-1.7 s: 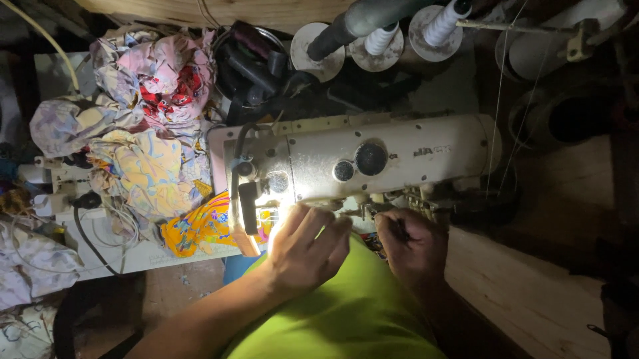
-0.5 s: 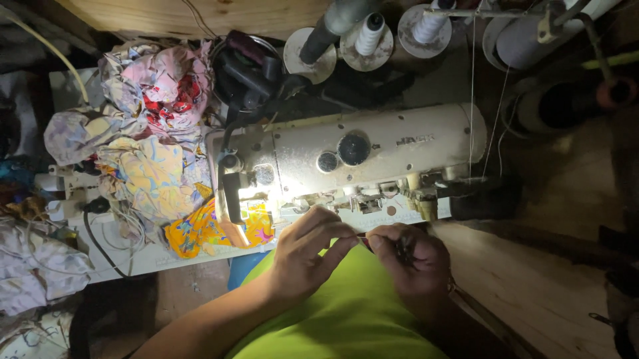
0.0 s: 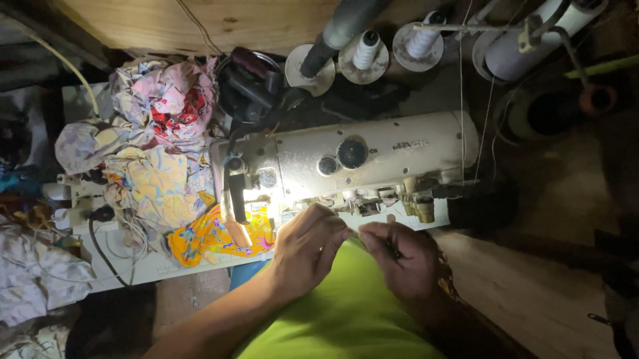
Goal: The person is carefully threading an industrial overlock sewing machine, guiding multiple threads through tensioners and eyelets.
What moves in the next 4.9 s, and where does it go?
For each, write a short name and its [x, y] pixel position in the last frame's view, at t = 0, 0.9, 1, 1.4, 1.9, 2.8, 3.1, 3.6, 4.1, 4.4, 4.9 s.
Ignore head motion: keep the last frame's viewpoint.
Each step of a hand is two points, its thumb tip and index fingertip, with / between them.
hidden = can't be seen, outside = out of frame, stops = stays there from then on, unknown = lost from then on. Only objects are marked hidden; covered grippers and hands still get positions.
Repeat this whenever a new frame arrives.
black thread snips: [392, 246] [384, 223] [384, 224] [383, 223] [384, 225] [382, 225] [379, 224] [373, 224] [376, 223] [378, 236] [374, 258]
white sewing thread: [355, 232] [362, 207] [362, 207] [361, 207] [361, 207] [361, 206] [358, 207] [348, 203] [351, 203] [347, 204] [342, 206]
left hand: [346, 233]/[347, 230] [330, 262]/[326, 267] [330, 262]/[326, 266] [331, 261]/[328, 265] [331, 259]/[326, 263] [331, 256]/[329, 259] [332, 254]/[330, 257] [338, 203]/[337, 199] [342, 203]/[341, 197] [338, 211]/[336, 211] [325, 266]/[328, 253]
right hand: [364, 236]/[361, 232] [373, 210]/[372, 211] [373, 210]/[372, 213] [369, 212]/[370, 216] [369, 212]/[369, 211] [370, 214]/[368, 210] [367, 213]/[366, 212] [357, 211]/[360, 210] [357, 210]/[358, 210] [366, 223]/[366, 203] [339, 260]/[338, 232]

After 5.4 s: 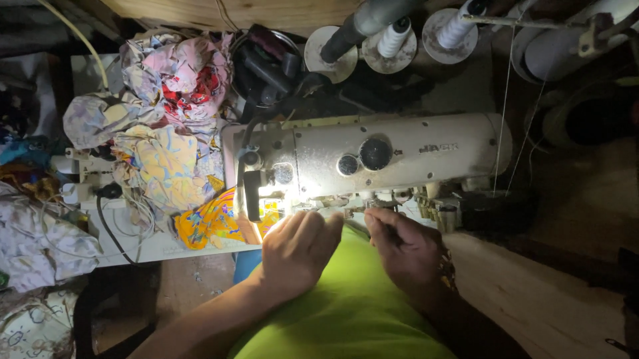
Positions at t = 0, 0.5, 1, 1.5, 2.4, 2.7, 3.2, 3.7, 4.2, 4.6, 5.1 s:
black thread snips: [392, 236] [380, 236] [377, 236] [390, 248] [342, 248] [334, 237] [324, 221] [343, 236] [333, 278] [353, 281] [399, 295]
white sewing thread: [354, 211] [353, 208] [352, 209] [342, 219] [308, 217] [298, 207] [305, 207] hidden hidden hidden hidden
left hand: [338, 221]/[337, 218] [339, 216]/[338, 213] [342, 218]/[343, 209] [330, 233]/[323, 246] [258, 267]/[262, 263] [219, 257]/[219, 253] [203, 267]/[198, 265] [273, 218]/[273, 224] [303, 231]/[350, 241] [309, 238]/[309, 239] [309, 222]/[295, 221]
right hand: [369, 224]/[366, 213] [363, 230]/[367, 210] [366, 235]/[363, 210] [366, 235]/[371, 205] [318, 236]/[317, 229] [311, 214]/[304, 205] [320, 215]/[315, 222] [320, 229]/[312, 239] [309, 250]/[303, 261] [332, 253]/[317, 266] [376, 273]/[379, 255]

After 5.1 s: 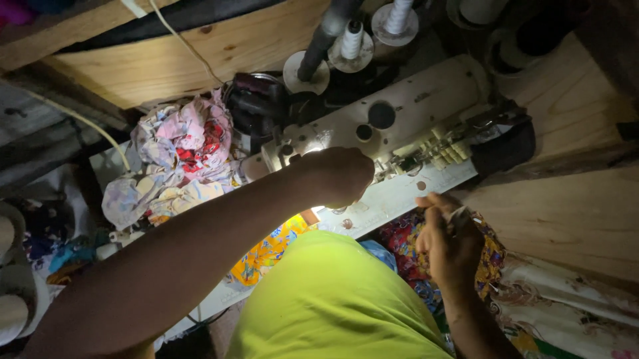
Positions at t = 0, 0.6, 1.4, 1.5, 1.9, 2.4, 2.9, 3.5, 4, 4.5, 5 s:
black thread snips: [456, 219] [393, 209] [402, 217] [416, 216] [397, 217] [384, 216] [377, 205] [372, 210] [394, 222] [402, 213] [410, 218]
white sewing thread: hidden [366, 195] [374, 194] [383, 194] hidden hidden hidden hidden hidden [372, 193] [377, 201]
left hand: [354, 191]/[341, 196] [347, 188]/[343, 193] [351, 184]/[346, 192] [351, 182]/[347, 191] [353, 185]/[346, 193] [353, 188]/[342, 198] [352, 184]/[341, 199] [350, 186]/[340, 203] [352, 186]/[344, 202] [365, 182]/[359, 185] [354, 214]/[354, 211]
right hand: [428, 210]/[423, 196] [369, 205]/[367, 197] [379, 210]/[379, 214] [392, 214]/[396, 217] [391, 224]/[395, 210] [375, 223]/[383, 212] [377, 208]/[382, 202] [369, 212]/[372, 206] [367, 217]/[371, 198] [377, 204]/[379, 196] [383, 205]/[388, 204]

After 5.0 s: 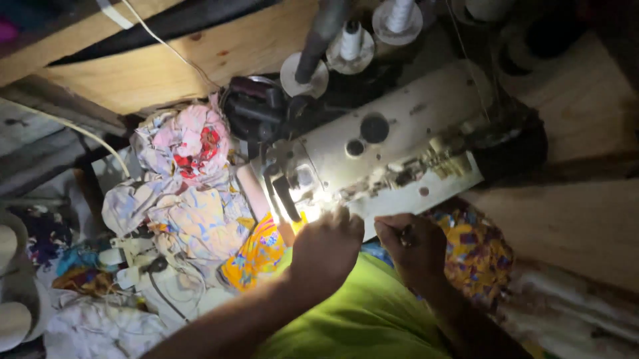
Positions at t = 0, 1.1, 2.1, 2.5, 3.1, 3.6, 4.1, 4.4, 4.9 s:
black thread snips: [403, 235] [390, 210] [355, 223] [350, 222] [348, 224] [355, 240] [354, 234] [349, 242] [345, 236]
white sewing thread: [369, 217] [353, 211] [335, 217] [333, 219] stops
left hand: [346, 231]/[345, 227] [342, 235]/[346, 220] [338, 222]/[340, 227] [333, 229]/[337, 243] [337, 227]/[336, 244] [334, 223]/[330, 237] [333, 223]/[327, 236] [332, 223]/[327, 239] [333, 226]/[326, 241]
right hand: [375, 221]/[381, 219] [365, 205]/[365, 206] [341, 225]/[332, 225] [335, 223]/[344, 223] [328, 231]/[341, 228] [339, 234]/[337, 231] [341, 231]/[334, 224] [330, 234]/[333, 232] [338, 230]/[340, 233]

